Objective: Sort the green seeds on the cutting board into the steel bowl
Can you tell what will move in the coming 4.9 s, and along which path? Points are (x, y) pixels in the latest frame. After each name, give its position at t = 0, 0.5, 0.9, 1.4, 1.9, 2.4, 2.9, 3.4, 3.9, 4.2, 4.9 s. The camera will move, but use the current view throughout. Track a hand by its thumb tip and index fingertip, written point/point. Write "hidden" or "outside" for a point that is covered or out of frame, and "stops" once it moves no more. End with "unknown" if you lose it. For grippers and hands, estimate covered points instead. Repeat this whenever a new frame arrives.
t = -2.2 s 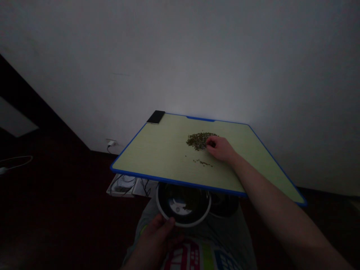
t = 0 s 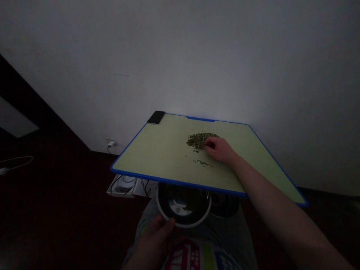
clear plastic semicircular scraper: (203, 148) (202, 148) (201, 147) (201, 146) (201, 147) (200, 146) (197, 147) (192, 147) (188, 152) (193, 156) (202, 153)
right hand: (208, 148)/(206, 148) (206, 148)/(205, 148) (206, 148)/(204, 148) (205, 147)/(204, 146) (205, 146)/(202, 146) (204, 146)/(202, 146) (201, 147)/(199, 147) (196, 145)/(191, 143) (192, 149)/(185, 148) (195, 151)/(188, 152) (209, 152)/(204, 150)

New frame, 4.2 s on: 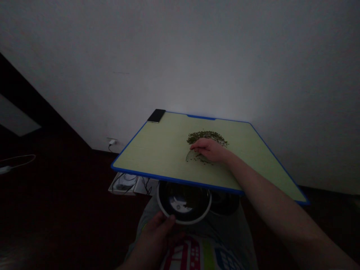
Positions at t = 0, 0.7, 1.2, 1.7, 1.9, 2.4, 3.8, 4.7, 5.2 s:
clear plastic semicircular scraper: (193, 154) (202, 151) (198, 171) (196, 175) (196, 173) (204, 170) (202, 163) (203, 159) (201, 159)
right hand: (195, 150)/(189, 150) (209, 150)/(204, 148) (207, 171)/(200, 170) (204, 175)/(197, 173) (204, 173)/(196, 171) (211, 170)/(205, 167) (207, 163)/(201, 162) (208, 157)/(202, 159) (206, 156)/(202, 159)

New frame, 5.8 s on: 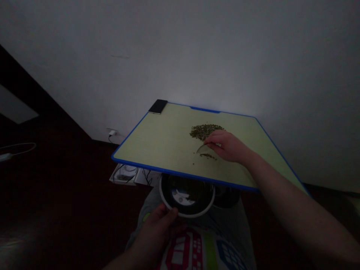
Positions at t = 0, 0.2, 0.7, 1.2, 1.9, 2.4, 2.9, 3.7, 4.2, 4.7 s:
clear plastic semicircular scraper: (203, 149) (201, 148) (201, 146) (207, 141) (217, 149) (201, 149) (193, 158) (207, 157) (197, 162) (192, 168)
small batch of green seeds: (208, 156) (208, 156) (208, 156) (208, 156) (208, 156) (203, 158) (198, 164) (200, 166) (198, 170) hidden
left hand: (179, 206)/(180, 204) (180, 207)/(181, 203) (180, 206)/(181, 204) (179, 206)/(181, 204) (180, 206)/(181, 204) (180, 205)/(181, 203) (179, 206)/(182, 204) (182, 214)/(183, 208) stops
right hand: (208, 144)/(203, 146) (207, 144)/(201, 146) (209, 143)/(203, 143) (210, 138)/(205, 138) (223, 149)/(220, 147) (206, 146)/(203, 145) (197, 152)/(191, 152) (213, 154)/(211, 154) (203, 158)/(200, 158) (198, 164)/(193, 164)

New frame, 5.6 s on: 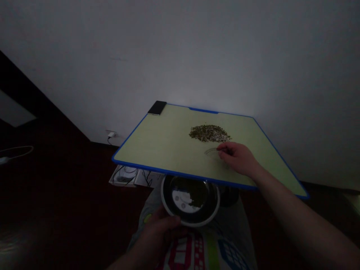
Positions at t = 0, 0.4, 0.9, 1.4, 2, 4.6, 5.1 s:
clear plastic semicircular scraper: (213, 153) (206, 144) (205, 137) (232, 132) (232, 137) (229, 138) (228, 139)
steel bowl with green seeds: (190, 199) (189, 199) (189, 199) (188, 198) (187, 197) (171, 186) (171, 186)
shiny steel bowl: (228, 196) (228, 196) (228, 196) (228, 196) (228, 196) (216, 191) (222, 195)
right hand: (219, 153)/(216, 152) (211, 144)/(207, 143) (210, 137)/(207, 135) (237, 131)/(234, 129) (237, 135)/(234, 135) (233, 137)/(231, 138) (232, 137)/(230, 138)

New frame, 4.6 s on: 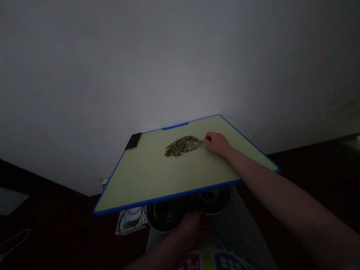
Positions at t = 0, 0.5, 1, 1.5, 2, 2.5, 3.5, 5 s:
shiny steel bowl: (210, 199) (212, 201) (208, 210) (206, 211) (206, 210) (206, 210) (206, 212) (205, 208)
left hand: (204, 205)/(208, 210) (201, 210)/(202, 203) (200, 224)/(204, 218) (200, 226)/(203, 220) (201, 224)/(202, 218) (201, 224)/(198, 211) (202, 231)/(200, 208) (198, 226)/(195, 208)

